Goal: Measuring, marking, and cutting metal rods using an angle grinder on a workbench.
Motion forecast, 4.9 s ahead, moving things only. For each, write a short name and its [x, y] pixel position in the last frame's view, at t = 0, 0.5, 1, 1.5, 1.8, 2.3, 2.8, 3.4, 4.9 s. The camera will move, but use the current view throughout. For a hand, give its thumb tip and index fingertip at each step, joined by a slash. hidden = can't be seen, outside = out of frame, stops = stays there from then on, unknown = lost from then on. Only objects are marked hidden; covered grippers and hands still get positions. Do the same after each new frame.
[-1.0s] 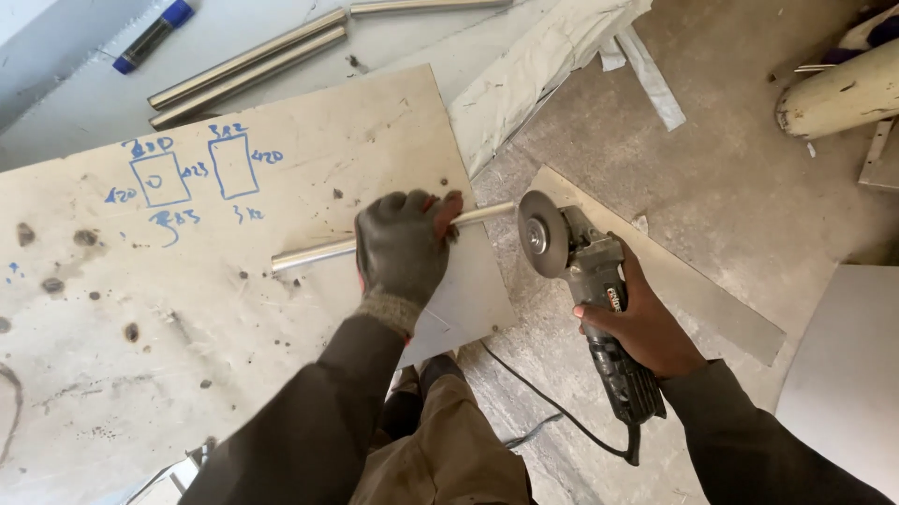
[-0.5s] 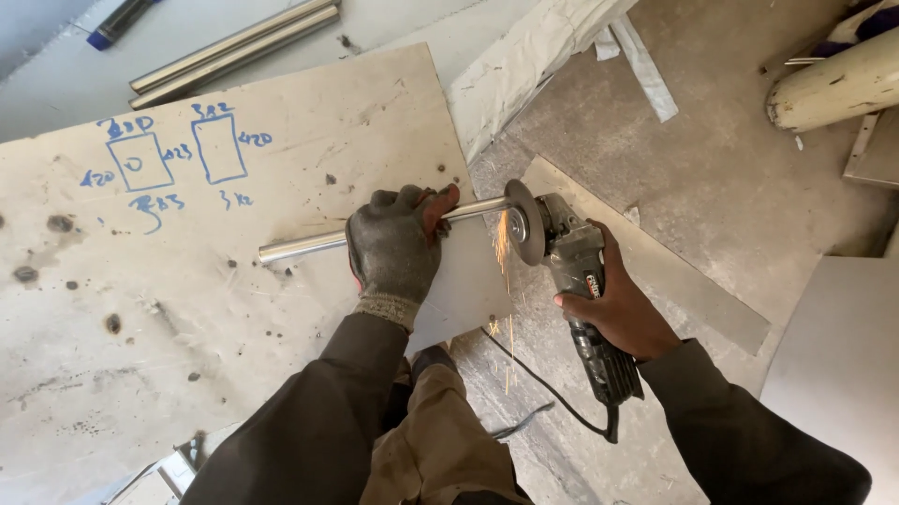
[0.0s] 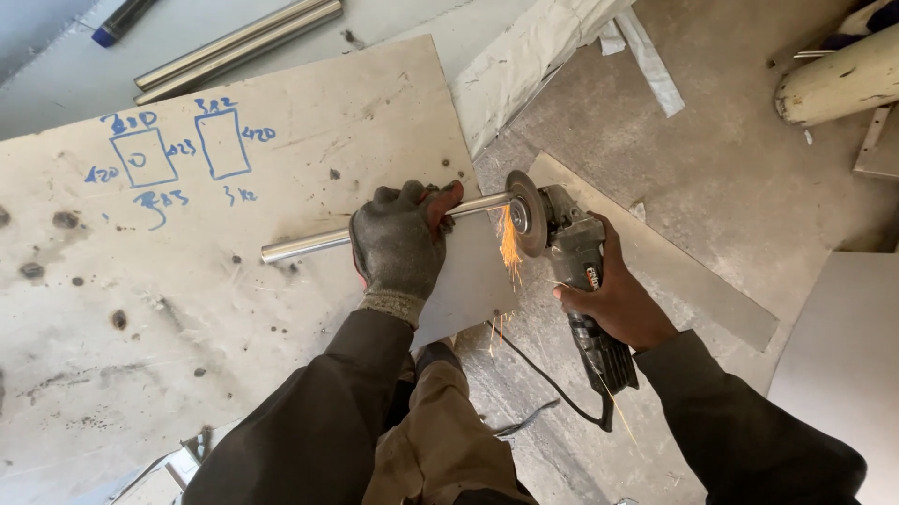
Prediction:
shiny metal rod: [386, 226] [387, 218] [382, 216] [379, 213] [381, 215] [382, 211] [379, 204] [378, 203] [376, 191]
corded angle grinder: [580, 269] [596, 283] [576, 269] [571, 263] [570, 264] [599, 270] [573, 257] [567, 258] [569, 244]
left hand: [447, 216]/[455, 197] [448, 197]/[453, 187] [439, 205]/[436, 197] [445, 201]/[434, 195] [441, 203]/[435, 195] [448, 203]/[445, 190] [448, 191]/[447, 183] [444, 189]/[437, 186] [450, 178]/[446, 173]
right hand: [555, 292]/[596, 210] [574, 300]/[613, 214] [554, 286]/[594, 208] [544, 286]/[590, 208] [545, 286]/[589, 208] [579, 287]/[618, 209] [555, 271]/[591, 199] [544, 275]/[585, 203] [546, 266]/[590, 189]

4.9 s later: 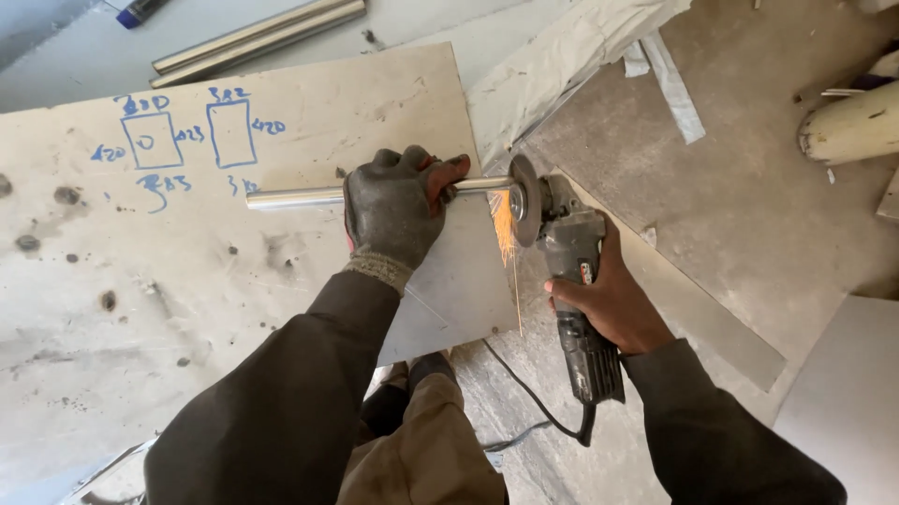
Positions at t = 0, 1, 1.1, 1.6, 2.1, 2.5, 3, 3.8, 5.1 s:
corded angle grinder: [573, 264] [565, 261] [587, 263] [574, 276] [566, 265] [562, 255] [559, 251] [556, 269] [561, 265]
left hand: [456, 185]/[452, 180] [452, 193]/[449, 180] [452, 196]/[447, 173] [444, 182]/[449, 169] [446, 178]/[446, 168] [453, 176]/[444, 169] [444, 176]/[437, 166] [446, 167]/[444, 154] [450, 172]/[454, 155]
right hand: [547, 284]/[600, 209] [539, 271]/[589, 211] [551, 278]/[611, 209] [560, 304]/[605, 229] [552, 290]/[599, 221] [549, 272]/[600, 206] [540, 272]/[597, 208] [535, 290]/[593, 232] [540, 281]/[603, 224]

